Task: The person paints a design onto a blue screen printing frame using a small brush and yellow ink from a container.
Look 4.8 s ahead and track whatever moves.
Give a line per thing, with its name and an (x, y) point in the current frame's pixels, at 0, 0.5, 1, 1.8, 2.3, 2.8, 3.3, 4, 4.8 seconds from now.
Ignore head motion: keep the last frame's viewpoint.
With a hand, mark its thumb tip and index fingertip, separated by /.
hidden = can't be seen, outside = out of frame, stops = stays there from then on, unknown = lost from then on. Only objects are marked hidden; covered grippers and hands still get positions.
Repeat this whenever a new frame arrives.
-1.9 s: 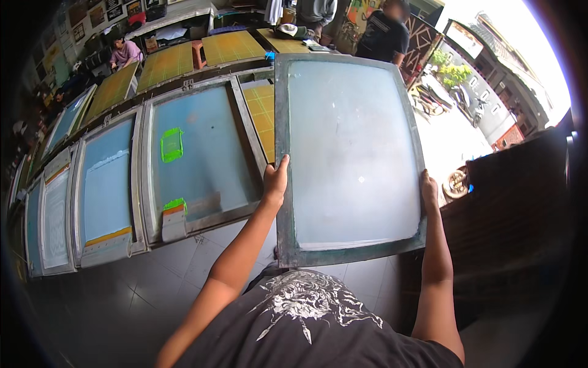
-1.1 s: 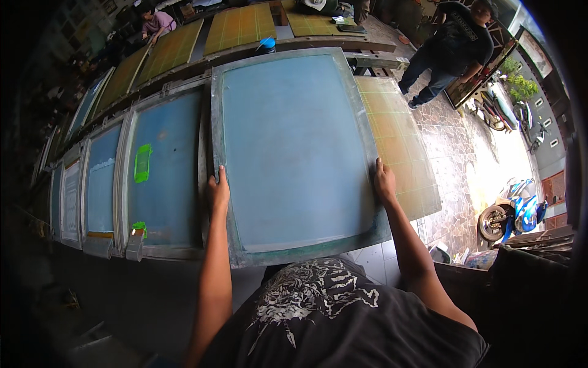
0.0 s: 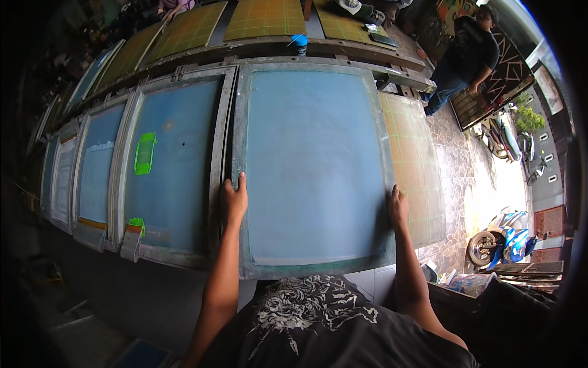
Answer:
large blue screen printing frame: (314, 164) (317, 155) (312, 150) (311, 156) stops
black ink jar: (299, 50) (299, 50) (299, 50) (302, 42) (381, 34) (399, 265) (430, 256) (424, 230) (413, 201)
round blue jar lid: (299, 40) (299, 40) (299, 40) hidden hidden (423, 269) (445, 257) (439, 225) (437, 194)
small thin brush: (293, 40) (293, 40) (293, 40) hidden hidden (434, 297) (461, 272) (462, 233) hidden
left hand: (242, 173)/(233, 181) (250, 162)/(230, 163) (258, 194)/(229, 176) (260, 275)/(248, 268) (276, 256)/(261, 238) (397, 284)/(405, 241) (442, 270)/(436, 245) (436, 245)/(430, 220) (426, 205)/(416, 196)
right hand: (397, 185)/(392, 196) (392, 180)/(394, 184) (309, 63)/(325, 39) (297, 30)/(303, 25) (395, 17)/(397, 1) (411, 276)/(428, 243) (441, 268)/(442, 241) (456, 228)/(446, 209) (435, 198)/(429, 179)

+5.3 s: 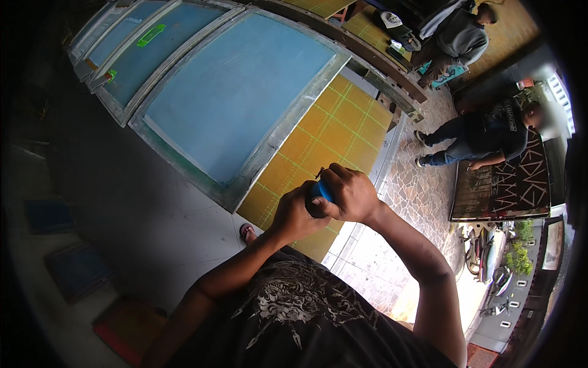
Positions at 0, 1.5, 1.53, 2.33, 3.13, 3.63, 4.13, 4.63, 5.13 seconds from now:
black ink jar: (315, 201) (329, 168) (325, 167) (306, 145) (299, 144) (291, 132) (293, 121) (286, 119) (305, 94)
round blue jar lid: (323, 191) (354, 136) (351, 136) (334, 138) stops
small thin brush: hidden hidden hidden (329, 108) (354, 103) (333, 101) (328, 93) (322, 84) (334, 65)
left hand: (330, 215)/(322, 194) (346, 180)/(325, 154) (343, 176)/(321, 154) (317, 143)/(297, 132) (305, 140)/(287, 127) (293, 132)/(280, 115) (294, 123)/(283, 102) (297, 118)/(274, 106) (318, 95)/(294, 87)
right hand: (315, 202)/(330, 181) (358, 145)/(347, 125) (356, 144)/(345, 125) (339, 113)/(330, 108) (349, 106)/(360, 92) (329, 104)/(329, 86) (325, 98)/(323, 79) (326, 76)/(318, 60) (345, 53)/(340, 43)

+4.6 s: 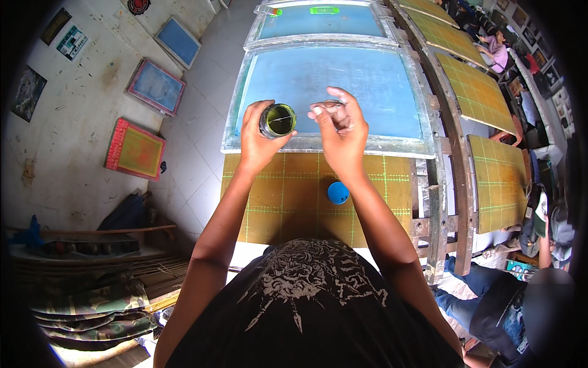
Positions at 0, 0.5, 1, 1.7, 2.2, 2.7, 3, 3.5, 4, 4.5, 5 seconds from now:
black ink jar: (277, 121) (335, 127) (393, 149) (351, 164) (341, 163) stops
small thin brush: (308, 112) (372, 122) (435, 126) (422, 112) (417, 113) stops
left hand: (293, 131)/(273, 103) (346, 140)/(328, 114) (398, 169)/(389, 146) (360, 187)/(349, 158) (353, 185)/(340, 158) stops
right hand: (319, 109)/(327, 91) (394, 120)/(403, 110) (451, 130)/(457, 127) (435, 111)/(440, 107) (429, 111)/(435, 106) (430, 110)/(435, 105) (433, 110)/(439, 105) (431, 111)/(437, 104) stops

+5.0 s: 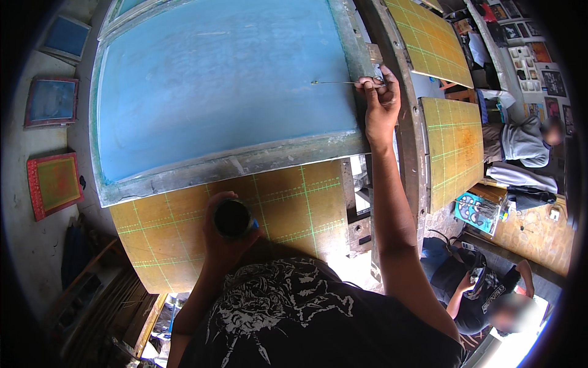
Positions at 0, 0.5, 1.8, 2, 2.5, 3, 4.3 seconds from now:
black ink jar: (232, 219) (228, 218) (172, 230) stops
small thin brush: (348, 83) (362, 76) (362, 214) (369, 240) (367, 224) (365, 198) (345, 83)
left hand: (259, 229)/(232, 197) (256, 228)/(228, 196) (339, 268)/(343, 245) (375, 253)/(379, 242) (373, 234)/(374, 235) (364, 210)/(365, 200) (93, 147)/(96, 159)
right hand: (370, 83)/(380, 68) (386, 83)/(396, 72) (391, 235)/(404, 212) (391, 255)/(410, 233) (378, 236)/(381, 216) (370, 201)/(366, 198) (359, 80)/(354, 82)

